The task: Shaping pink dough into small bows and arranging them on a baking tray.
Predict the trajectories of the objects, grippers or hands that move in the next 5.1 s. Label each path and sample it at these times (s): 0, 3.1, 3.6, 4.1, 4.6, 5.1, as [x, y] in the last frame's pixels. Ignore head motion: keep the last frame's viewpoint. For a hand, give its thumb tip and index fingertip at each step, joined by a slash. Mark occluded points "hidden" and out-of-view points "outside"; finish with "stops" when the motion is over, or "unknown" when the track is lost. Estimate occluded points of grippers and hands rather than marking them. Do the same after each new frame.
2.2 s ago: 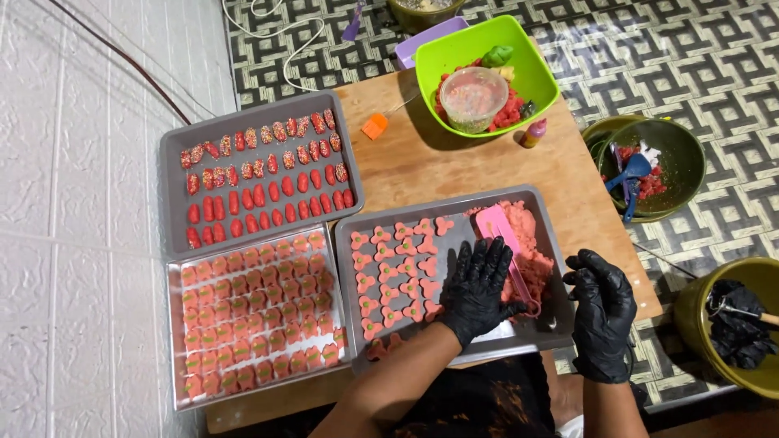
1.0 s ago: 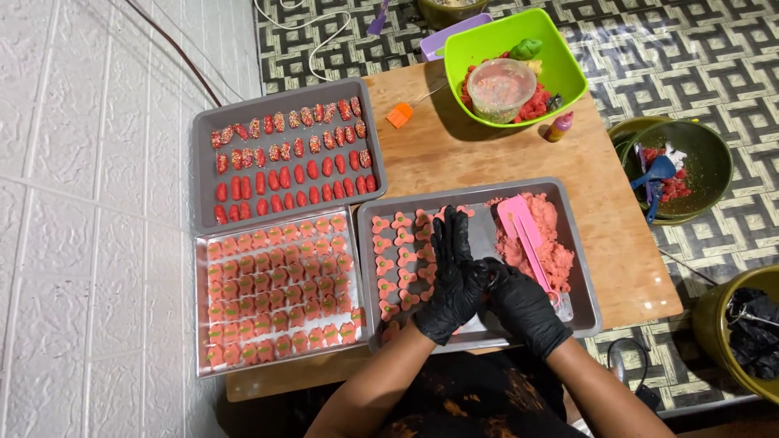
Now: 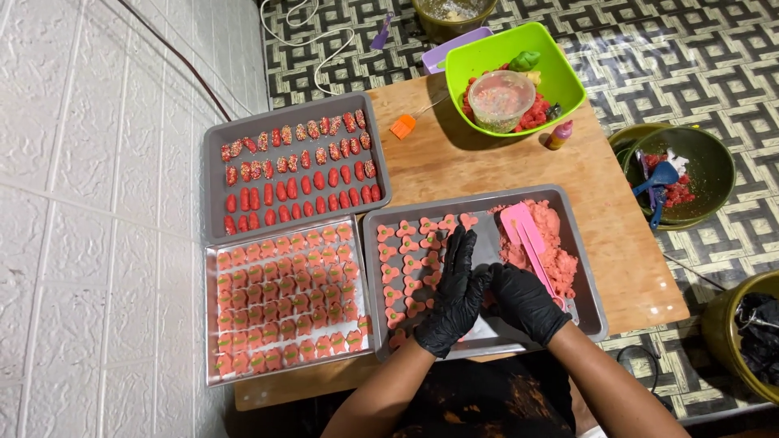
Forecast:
left hand: [488, 267]/[470, 233] [490, 278]/[490, 264] [487, 274]/[496, 266] [483, 256]/[480, 250] [481, 264]/[481, 257] [491, 281]/[494, 273]

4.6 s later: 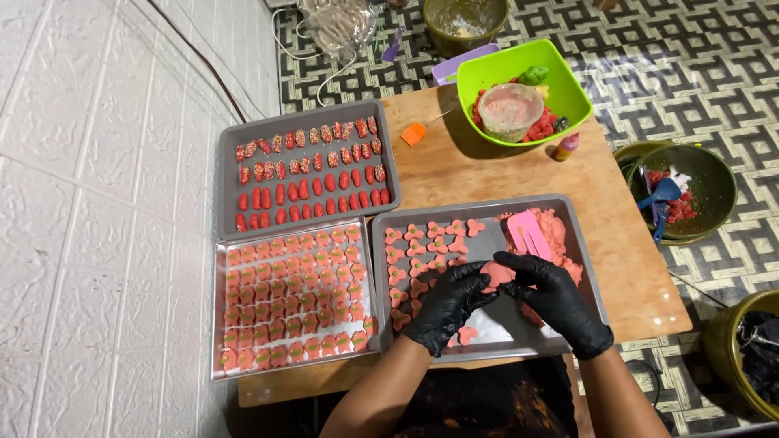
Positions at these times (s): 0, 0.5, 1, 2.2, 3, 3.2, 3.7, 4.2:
three-lobed metal cookie cutter: hidden hidden hidden [530, 258] [495, 269] [499, 274] [488, 263] [497, 273]
pink dough bow piece: [497, 275] [508, 294] [513, 298] [530, 257] [495, 269] [499, 274] [488, 263] [497, 273]
left hand: [492, 273]/[491, 266] [501, 290]/[504, 283] [508, 297]/[512, 286] [504, 254]/[507, 242] [503, 274]/[497, 260] [507, 280]/[502, 264] [484, 261]/[483, 251] [492, 284]/[489, 249]
right hand: [500, 288]/[499, 257] [517, 302]/[512, 272] [520, 288]/[517, 262] [543, 257]/[548, 239] [507, 277]/[515, 257] [508, 284]/[513, 263] [498, 284]/[511, 254] [498, 283]/[511, 258]

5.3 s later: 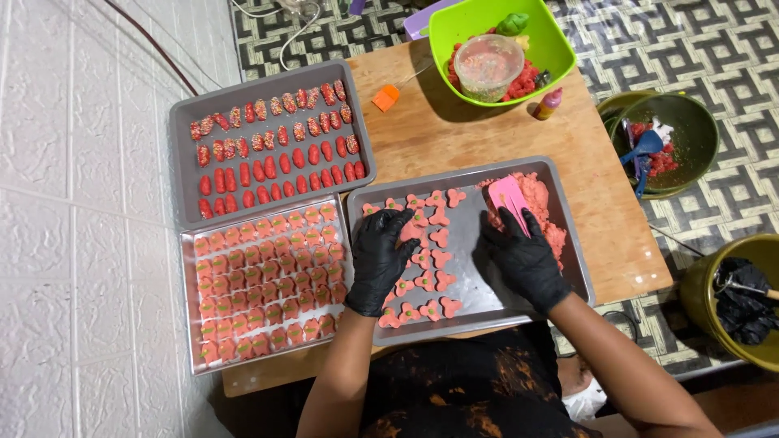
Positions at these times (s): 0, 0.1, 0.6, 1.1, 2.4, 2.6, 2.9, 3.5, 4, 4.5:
left hand: [416, 237]/[411, 208] [414, 237]/[408, 209] [466, 226]/[464, 209] [462, 225]/[463, 203] [474, 214]/[467, 199] [471, 223]/[466, 203] [476, 206]/[462, 207] [463, 222]/[462, 199] [462, 230]/[464, 202] [460, 229]/[462, 198]
right hand: [493, 252]/[485, 244] [498, 263]/[493, 251] [479, 259]/[462, 229] [473, 248]/[469, 220] [482, 248]/[466, 220] [478, 245]/[471, 226] [477, 244]/[467, 225] [476, 251]/[469, 223] [476, 255]/[467, 220] [469, 253]/[460, 215]

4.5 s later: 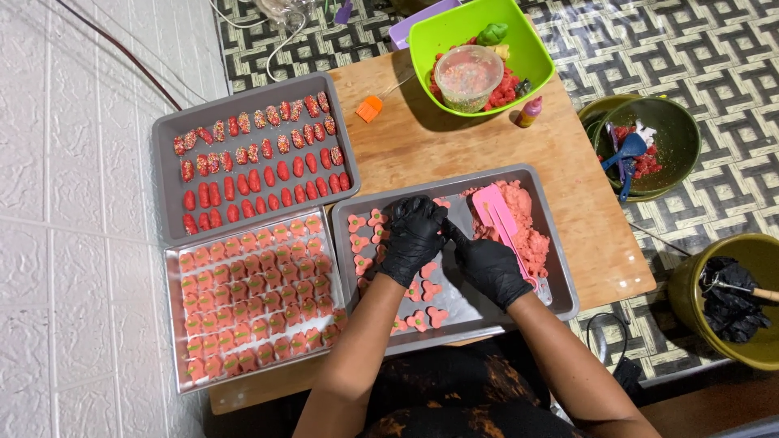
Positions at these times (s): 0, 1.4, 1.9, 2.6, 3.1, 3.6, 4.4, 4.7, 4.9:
left hand: [445, 235]/[446, 205] [451, 237]/[450, 206] [402, 229]/[389, 202] [389, 237]/[375, 211] [385, 238]/[370, 210] [384, 238]/[369, 211] [415, 260]/[411, 227] [470, 290]/[469, 263] [472, 295]/[473, 269]
right hand: [453, 259]/[442, 223] [469, 243]/[463, 219] [454, 241]/[453, 221] [448, 250]/[449, 216] [459, 245]/[463, 229] [450, 233]/[452, 211] [480, 227]/[477, 202] [508, 253]/[520, 225] [510, 256]/[520, 229]

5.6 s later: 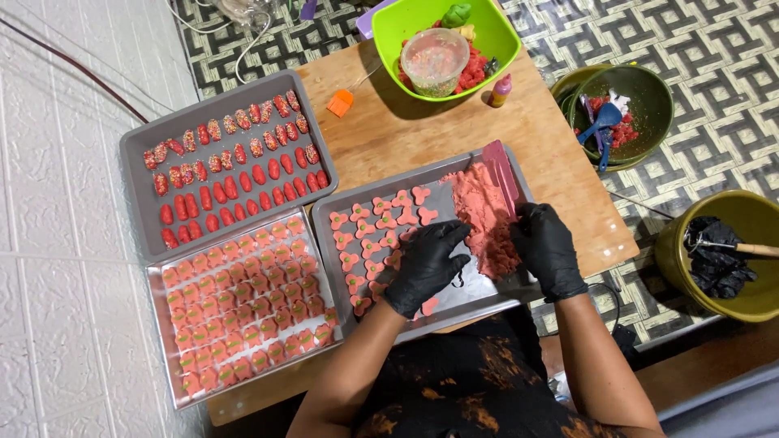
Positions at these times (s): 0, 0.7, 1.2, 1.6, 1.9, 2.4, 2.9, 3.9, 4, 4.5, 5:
pink spatula: [505, 183] [500, 197] stops
small lump of pink dough: hidden hidden hidden hidden [477, 216] [451, 235] hidden hidden [507, 242] [493, 240] [448, 246]
left hand: [464, 259]/[466, 228] [471, 242]/[475, 210] [446, 235]/[443, 202] [442, 230]/[435, 207] [446, 221]/[445, 206] [450, 217]/[468, 221] [423, 206]/[438, 237] [382, 228]/[391, 206] [410, 231]/[410, 208] [472, 266]/[456, 262] [444, 245]/[436, 233]
right hand: [509, 228]/[515, 209] [498, 234]/[489, 214] [460, 229]/[459, 212] [461, 227]/[456, 217] [473, 227]/[469, 207] [473, 248]/[461, 234] [486, 252]/[483, 238] [532, 204]/[519, 238] [522, 216]/[513, 235] [489, 237]/[497, 215] [444, 260]/[444, 239]

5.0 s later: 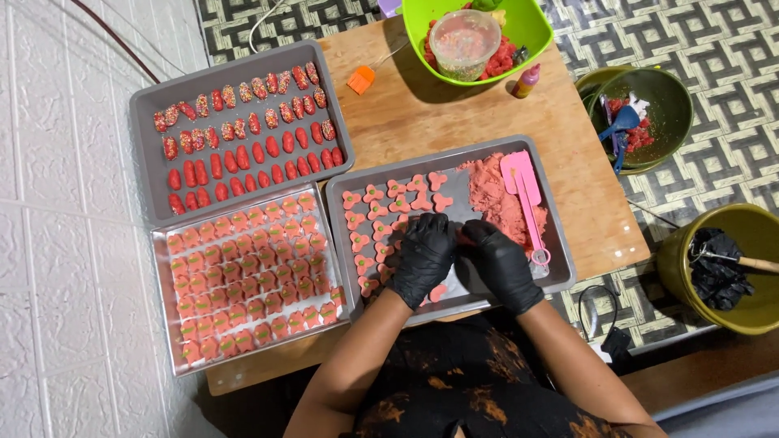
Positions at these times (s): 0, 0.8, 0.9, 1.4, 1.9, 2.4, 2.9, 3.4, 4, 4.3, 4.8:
left hand: [457, 233]/[450, 221] [452, 226]/[451, 203] [468, 221]/[465, 190] [514, 254]/[513, 199] [495, 218]/[483, 178] [395, 200]/[394, 176] [449, 230]/[438, 205] [437, 224]/[428, 198] stops
right hand: [456, 248]/[458, 226] [485, 258]/[472, 231] [519, 234]/[510, 210] [589, 225]/[596, 201] [533, 220]/[531, 205] [449, 257]/[450, 230] [453, 258]/[454, 223] [447, 249]/[450, 232] [485, 236]/[484, 216] [455, 249]/[457, 234] [477, 268]/[467, 258]

